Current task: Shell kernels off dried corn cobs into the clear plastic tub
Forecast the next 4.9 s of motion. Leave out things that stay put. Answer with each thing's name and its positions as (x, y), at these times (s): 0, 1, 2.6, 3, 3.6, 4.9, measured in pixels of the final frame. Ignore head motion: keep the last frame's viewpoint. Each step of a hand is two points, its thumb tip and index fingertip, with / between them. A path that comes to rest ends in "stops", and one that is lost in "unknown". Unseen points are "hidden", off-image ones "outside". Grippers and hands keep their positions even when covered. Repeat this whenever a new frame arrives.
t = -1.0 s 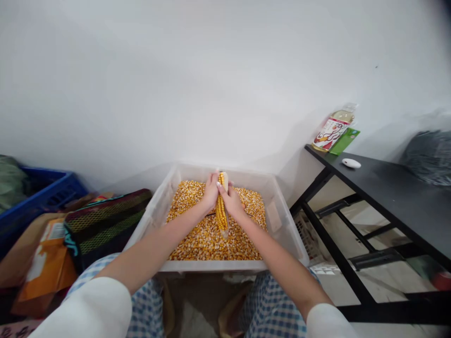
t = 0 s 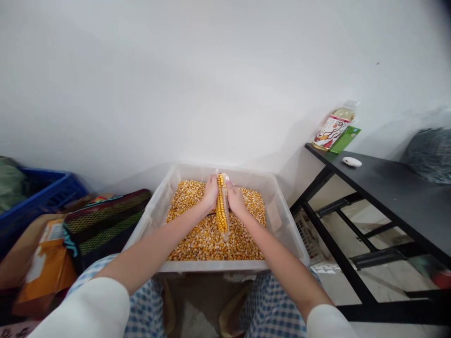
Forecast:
left hand: (218, 171)/(221, 179) (226, 177)/(226, 184) (221, 171)/(226, 179) unknown
right hand: (227, 182)/(221, 189) (236, 179)/(226, 192) (224, 183)/(216, 184) (224, 184)/(216, 187) (227, 182)/(217, 187) (223, 186)/(215, 188)

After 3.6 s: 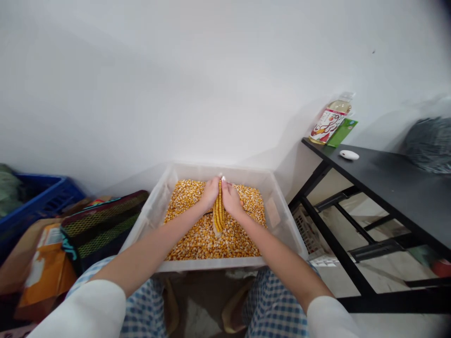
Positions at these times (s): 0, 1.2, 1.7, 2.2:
left hand: (221, 176)/(225, 184) (215, 175)/(220, 182) stops

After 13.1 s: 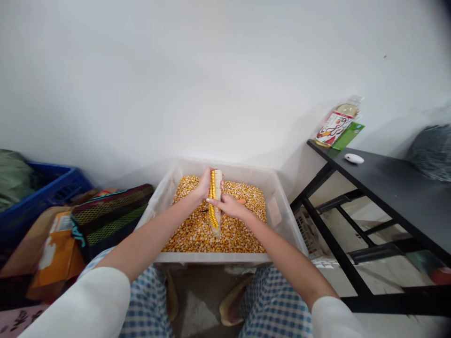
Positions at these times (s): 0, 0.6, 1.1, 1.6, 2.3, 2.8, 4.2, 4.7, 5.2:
dried corn cob: (215, 200) (213, 198) (217, 201) (220, 200) (218, 190) (228, 174) (250, 192) (250, 191) (240, 193)
left hand: (215, 170)/(223, 172) (211, 166)/(221, 171) (216, 168)/(225, 173) (220, 167)/(230, 174) (204, 164)/(213, 167) (205, 165)/(209, 162) (243, 199)/(240, 199) (244, 196)/(239, 202) (235, 182)/(232, 200)
right hand: (210, 201)/(210, 205) (207, 202)/(209, 200) (209, 196)/(209, 195) (213, 191)/(212, 192) (228, 180)/(216, 188) (253, 174)/(249, 178) (268, 175)/(267, 179) (269, 175)/(267, 180) (259, 173)/(259, 176)

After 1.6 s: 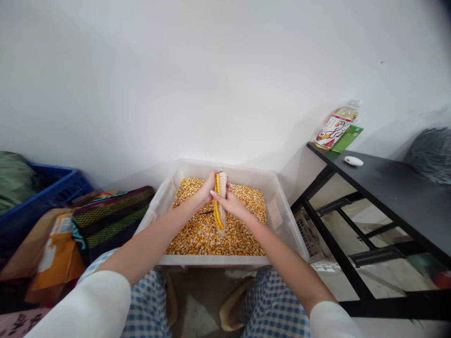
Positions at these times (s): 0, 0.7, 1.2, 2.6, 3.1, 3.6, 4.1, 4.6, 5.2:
dried corn cob: (221, 202) (219, 192) (228, 176) (250, 194) (250, 193) (240, 195) (231, 190) (234, 191) (241, 188)
left hand: (220, 169)/(231, 177) (205, 166)/(214, 169) (205, 167)/(209, 164) (243, 201)/(241, 201) (245, 198)/(240, 204) (235, 184)/(233, 202) (223, 178)/(223, 195) (232, 183)/(225, 195) (235, 186)/(234, 201)
right hand: (214, 194)/(212, 194) (228, 182)/(217, 191) (254, 177)/(249, 180) (269, 177)/(267, 182) (269, 177)/(268, 182) (260, 175)/(260, 178) (252, 170)/(251, 173) (255, 171)/(252, 175) (260, 165)/(251, 172)

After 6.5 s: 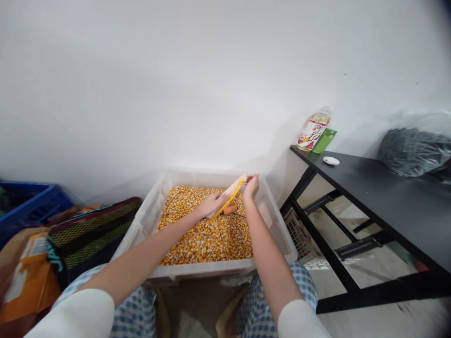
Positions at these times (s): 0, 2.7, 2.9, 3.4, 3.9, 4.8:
dried corn cob: (230, 194) (231, 185) (231, 185) (230, 189) (202, 166) (233, 189)
left hand: (228, 194)/(226, 203) (226, 194)/(220, 204) (228, 193)/(223, 207) (226, 191)/(225, 207) (213, 177)/(218, 178) (233, 206)/(228, 209)

